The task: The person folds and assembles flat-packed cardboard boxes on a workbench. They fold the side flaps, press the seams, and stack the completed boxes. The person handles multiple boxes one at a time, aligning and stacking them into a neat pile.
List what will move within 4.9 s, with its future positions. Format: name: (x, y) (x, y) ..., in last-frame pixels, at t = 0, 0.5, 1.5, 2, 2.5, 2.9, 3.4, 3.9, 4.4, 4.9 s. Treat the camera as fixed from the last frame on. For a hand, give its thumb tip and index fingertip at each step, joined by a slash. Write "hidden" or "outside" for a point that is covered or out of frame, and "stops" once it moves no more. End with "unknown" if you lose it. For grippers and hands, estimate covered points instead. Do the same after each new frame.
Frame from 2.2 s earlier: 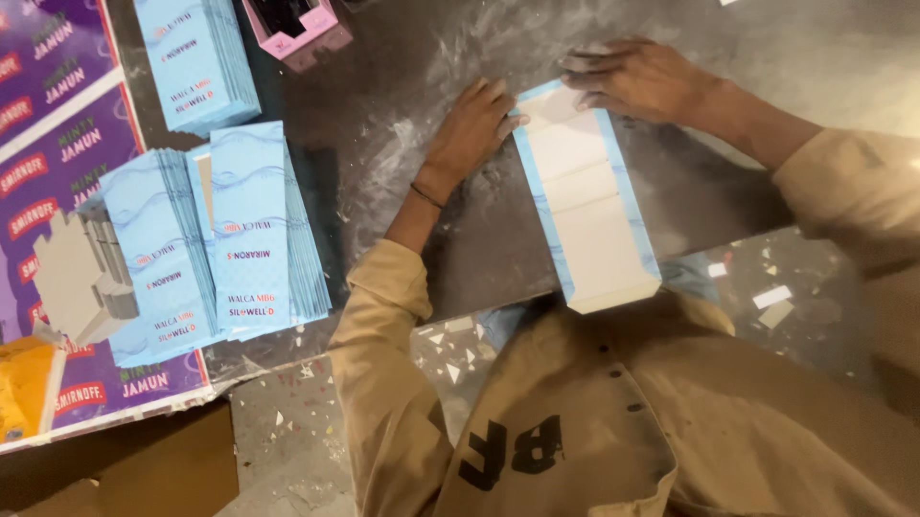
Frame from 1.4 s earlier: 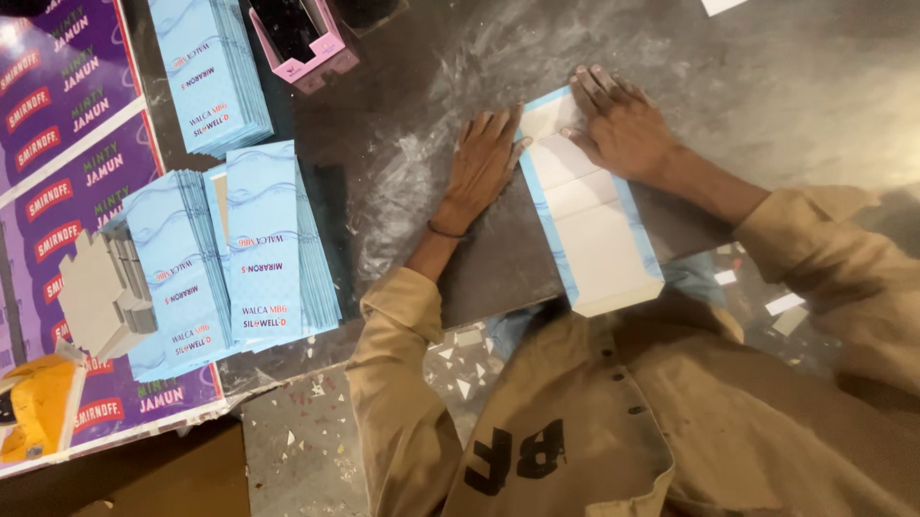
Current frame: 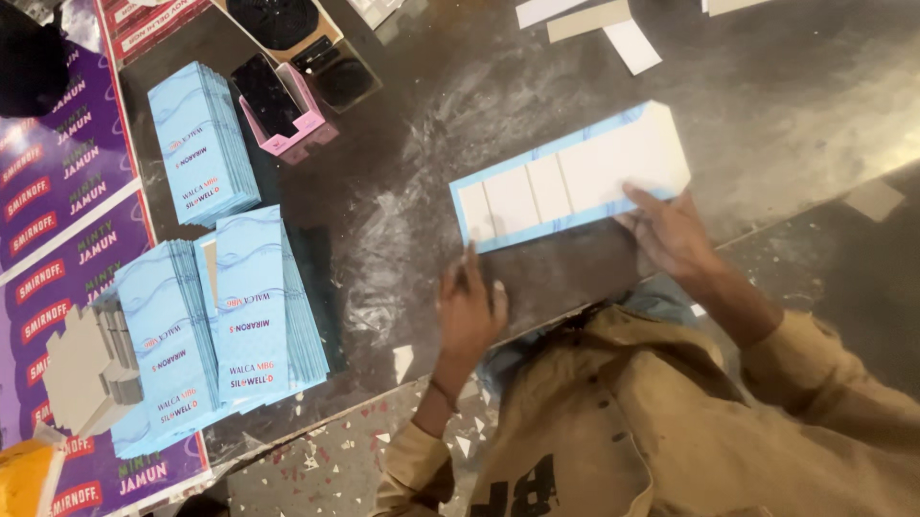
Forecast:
blue-edged white cardboard box panel: (569, 178) (552, 192) (541, 246) (546, 240) (544, 239) (551, 237) (545, 236) (547, 234) (547, 232) (519, 223)
left hand: (496, 284)/(467, 241) (506, 255)/(500, 233) (495, 194)/(479, 169) (489, 196)/(480, 170) (482, 197)/(476, 172) (486, 200)/(475, 177) (475, 195)/(465, 174) (464, 185)/(462, 159) (487, 209)/(446, 187) (537, 257)/(504, 210)
right hand: (628, 185)/(624, 174) (570, 131)/(564, 122) (527, 179)/(514, 152) (531, 180)/(523, 141) (520, 189)/(532, 137) (527, 183)/(526, 138) (540, 192)/(547, 145) (609, 287)/(632, 275) (626, 286)/(614, 283) (594, 263)/(581, 254)

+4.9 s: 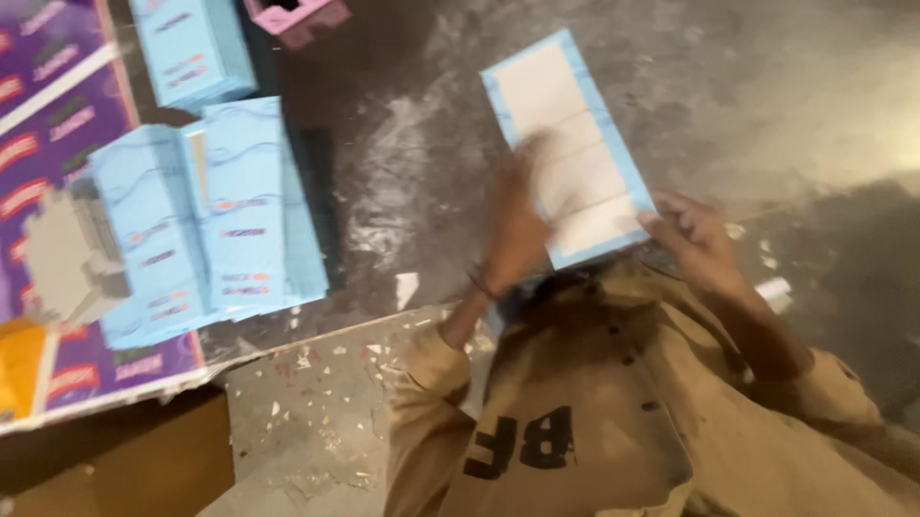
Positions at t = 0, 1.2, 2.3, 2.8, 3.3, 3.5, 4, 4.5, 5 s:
blue-edged white cardboard box panel: (566, 151) (585, 115) (558, 148) (547, 101) (534, 60) (512, 57) (509, 140) (490, 141) (490, 141)
stack of blue cardboard box panels: (253, 208) (253, 208) (253, 208) (253, 208) (253, 208) (253, 208) (253, 208) (266, 194) (249, 189)
left hand: (580, 196)/(552, 132) (512, 139)/(524, 128) (504, 170)/(513, 157) (494, 152)/(507, 172) (505, 171)/(520, 181) (498, 173)/(514, 170) (315, 195)/(235, 186) (303, 202)/(211, 207) (277, 188)/(180, 202)
right hand: (643, 212)/(627, 199) (646, 103)/(630, 114) (625, 158)/(615, 148) (605, 185)/(590, 175) (610, 197)/(597, 189) (610, 194)/(591, 181) (556, 221)/(552, 212) (558, 235)/(546, 200) (551, 235)/(538, 201)

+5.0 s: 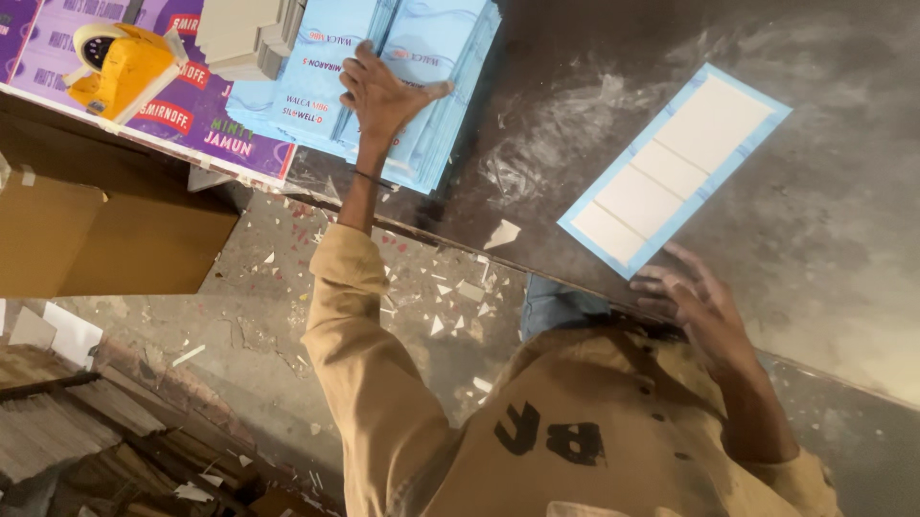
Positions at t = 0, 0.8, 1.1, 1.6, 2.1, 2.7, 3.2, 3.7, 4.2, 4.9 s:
blue-edged white cardboard box panel: (673, 169) (673, 169) (673, 169) (695, 172) (609, 113) (414, 68) (411, 54) (446, 59) stops
left hand: (449, 90)/(364, 45) (442, 119)/(374, 51) (449, 115)/(385, 38) (639, 269)/(674, 232) (550, 138)/(558, 106) (396, 156)/(424, 113) (421, 154)/(420, 114) (655, 126)/(672, 96) (751, 102)/(765, 96) (750, 118)/(747, 120)
right hand: (669, 282)/(667, 248) (671, 274)/(658, 254) (678, 272)/(663, 261) (682, 269)/(684, 259) (674, 278)/(657, 265) (645, 294)/(636, 273) (662, 290)/(647, 269) (790, 139)/(770, 121) (760, 117)/(754, 104) (740, 131)/(725, 153)

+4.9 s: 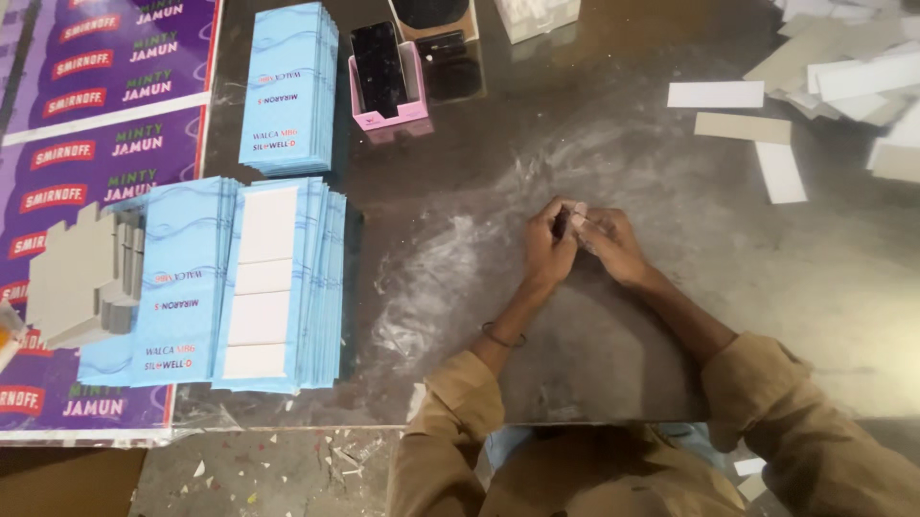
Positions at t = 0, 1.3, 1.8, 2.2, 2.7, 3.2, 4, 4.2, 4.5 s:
blue-edged white cardboard box panel: (266, 281) (271, 286) (286, 286) (301, 308) (503, 347) (637, 353) (653, 390) (653, 401) (650, 379)
stack of blue cardboard box panels: (282, 284) (296, 277) (307, 276) (319, 292) (490, 300) (632, 307) (647, 349) (647, 359) (645, 350)
left hand: (579, 212)/(579, 212) (284, 354)/(245, 380) (286, 362)/(254, 363) (295, 389)/(248, 387) (424, 390)/(372, 365) (543, 341)/(510, 295) (570, 386)/(525, 329) (565, 391)/(538, 340) (557, 367)/(532, 345)

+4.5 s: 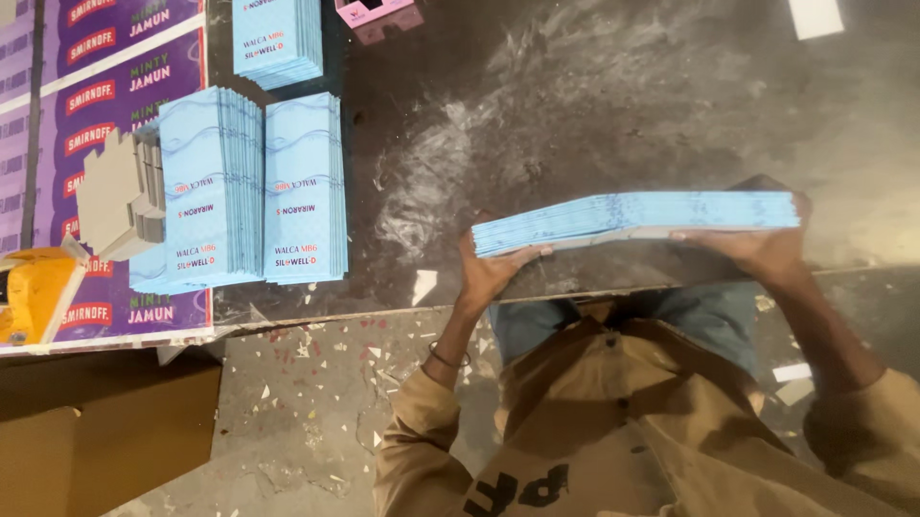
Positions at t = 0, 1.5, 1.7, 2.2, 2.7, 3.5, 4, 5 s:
blue-edged white cardboard box panel: (630, 237) (619, 252) (637, 255) (650, 230) (613, 218) (596, 219) (588, 177) (618, 226)
stack of blue cardboard box panels: (632, 218) (615, 228) (613, 239) (675, 192) (626, 184) (599, 179) (592, 126) (628, 199)
left hand: (543, 247)/(519, 230) (650, 231)/(601, 218) (653, 232)/(600, 221) (510, 201)/(543, 188) (549, 227)/(562, 182) (548, 215)/(552, 196) (545, 206)/(556, 193) (507, 206)/(494, 168)
right hand: (686, 229)/(704, 194) (637, 245)/(688, 207) (676, 235)/(725, 212) (727, 238)/(786, 158) (665, 217)/(721, 167) (632, 218)/(664, 163) (635, 198)/(636, 188) (699, 202)/(722, 162)

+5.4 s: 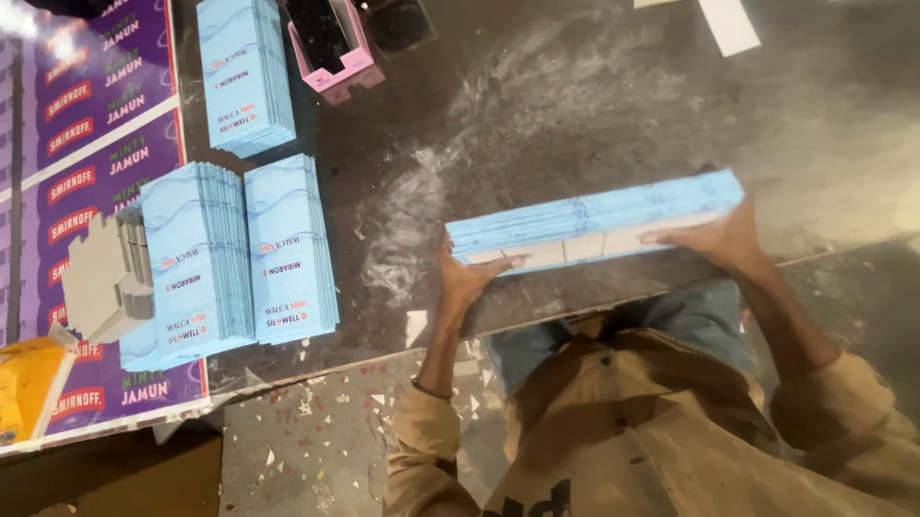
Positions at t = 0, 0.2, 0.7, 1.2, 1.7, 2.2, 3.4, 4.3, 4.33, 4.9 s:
blue-edged white cardboard box panel: (592, 248) (591, 251) (600, 233) (615, 206) (618, 226) (658, 244) (612, 224) (601, 217) stops
stack of blue cardboard box panels: (592, 223) (591, 228) (577, 202) (619, 154) (622, 183) (654, 196) (611, 194) stops
left hand: (514, 259)/(490, 230) (512, 261)/(491, 235) (522, 246)/(494, 209) (589, 206)/(548, 139) (594, 221)/(578, 201) (591, 243)/(570, 209) (515, 258)/(500, 223) (525, 248)/(507, 231) (527, 248)/(507, 232) (578, 212)/(569, 178)
right hand: (649, 239)/(662, 196) (652, 250)/(662, 214) (665, 211)/(697, 137) (644, 195)/(640, 163) (652, 222)/(666, 160) (643, 220)/(650, 176) (686, 200)/(691, 144) (691, 190)/(672, 138) (678, 193)/(660, 143) (631, 205)/(616, 164)

